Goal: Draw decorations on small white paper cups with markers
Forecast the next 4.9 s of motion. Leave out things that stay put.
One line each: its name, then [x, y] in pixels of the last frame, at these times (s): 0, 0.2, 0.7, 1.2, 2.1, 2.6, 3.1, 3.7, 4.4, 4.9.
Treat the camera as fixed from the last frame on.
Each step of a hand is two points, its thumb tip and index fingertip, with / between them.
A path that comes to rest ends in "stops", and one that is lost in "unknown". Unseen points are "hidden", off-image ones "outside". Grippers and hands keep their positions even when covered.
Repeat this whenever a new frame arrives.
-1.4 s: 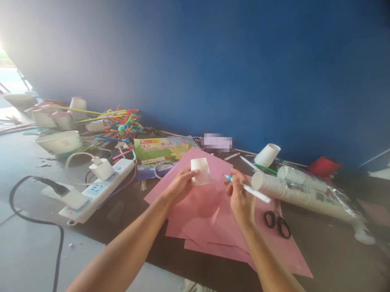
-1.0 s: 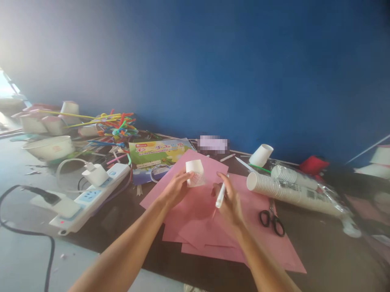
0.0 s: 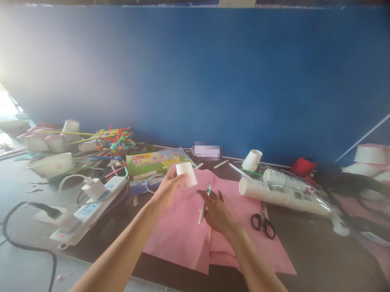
white paper cup: [186, 174] [185, 170] [190, 180] [197, 186] [204, 184] [204, 185] [202, 187] [202, 187] [202, 185] [201, 181]
white marker with teal band: [205, 204] [205, 206] [207, 199] [211, 195] [214, 193] [211, 195] [212, 195] [213, 195] [211, 193] [229, 189]
large pink paper sheet: [182, 223] [179, 233] [178, 235] [178, 235] [195, 234] stops
small white marker cap: hidden hidden hidden hidden hidden hidden hidden [167, 191] [183, 187] [198, 184]
left hand: [187, 174]/[188, 168] [187, 170]/[185, 163] [193, 182]/[185, 171] [201, 191]/[198, 178] [184, 187]/[186, 185] [184, 185]/[187, 179] [173, 187]/[179, 180] [158, 181]/[168, 175] [176, 178]/[178, 179] [197, 182]/[198, 184]
right hand: [210, 211]/[197, 192] [208, 212]/[197, 193] [207, 201]/[201, 187] [202, 194]/[205, 180] [208, 191]/[212, 178] [206, 195]/[209, 180] [206, 196]/[210, 181] [205, 196]/[208, 181] [206, 195]/[207, 181] [221, 183]/[225, 171]

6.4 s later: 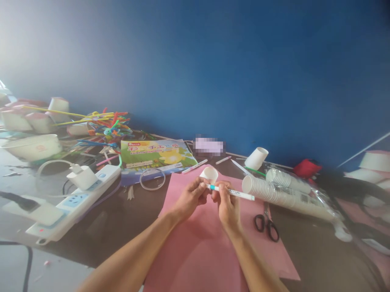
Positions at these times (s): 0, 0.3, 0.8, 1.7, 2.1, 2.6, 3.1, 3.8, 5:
white marker with teal band: [232, 192] [232, 195] [233, 196] [236, 180] [226, 183] [223, 188] stops
white marker with pink band: [195, 166] [195, 166] [195, 166] [195, 166] [195, 166] [190, 161] [230, 185] [232, 188] [229, 183]
small white marker cap: hidden hidden hidden hidden hidden hidden [209, 187] [215, 193] hidden
left hand: [206, 182]/[208, 188] [205, 183]/[207, 189] [207, 184]/[208, 192] [187, 181]/[192, 176] [183, 179]/[188, 176] [179, 167]/[181, 166] [213, 192]/[214, 190] [218, 194]/[215, 206] [201, 188]/[203, 176]
right hand: [223, 183]/[216, 189] [221, 186]/[215, 192] [220, 186]/[214, 191] [231, 179]/[232, 179] [225, 181]/[229, 173] [234, 178]/[236, 171] [235, 178]/[227, 182] [236, 179]/[226, 187] [217, 182]/[225, 171]

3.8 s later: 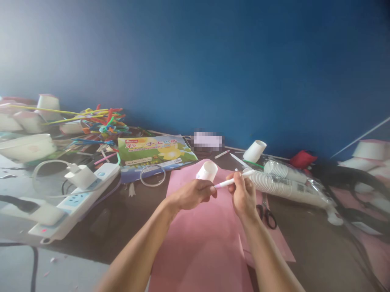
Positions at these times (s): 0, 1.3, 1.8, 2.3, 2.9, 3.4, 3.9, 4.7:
white paper cup: [207, 172] [207, 173] [219, 173] [217, 176] [216, 174] [217, 173] [220, 175] [221, 180]
white marker with pink band: [232, 181] [228, 176] [237, 172] [235, 172] [237, 169] stops
left hand: [218, 187]/[215, 199] [200, 182]/[203, 171] [195, 167]/[204, 172] [203, 176]/[207, 188] [200, 171]/[201, 184] [207, 178]/[210, 181] unknown
right hand: [235, 172]/[226, 181] [217, 176]/[224, 165] [234, 168]/[233, 163] [229, 170]/[227, 163] [234, 168]/[229, 160] [234, 167]/[232, 159] stops

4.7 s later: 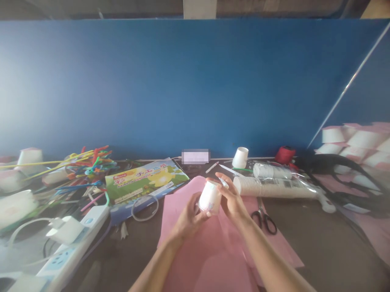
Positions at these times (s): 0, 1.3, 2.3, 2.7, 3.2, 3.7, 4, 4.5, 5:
white paper cup: [210, 198] [229, 206] [218, 210] [200, 196] stops
white marker with pink band: [224, 183] [222, 179] [220, 182] [234, 174] [224, 184] [230, 191] stops
left hand: [210, 209]/[208, 195] [191, 201]/[195, 195] [218, 219]/[216, 191] [202, 205]/[199, 184] stops
right hand: [218, 184]/[218, 173] [239, 181]/[224, 170] [227, 181]/[216, 172] [252, 173]/[238, 170] [227, 183]/[223, 180] [222, 187]/[218, 187] stops

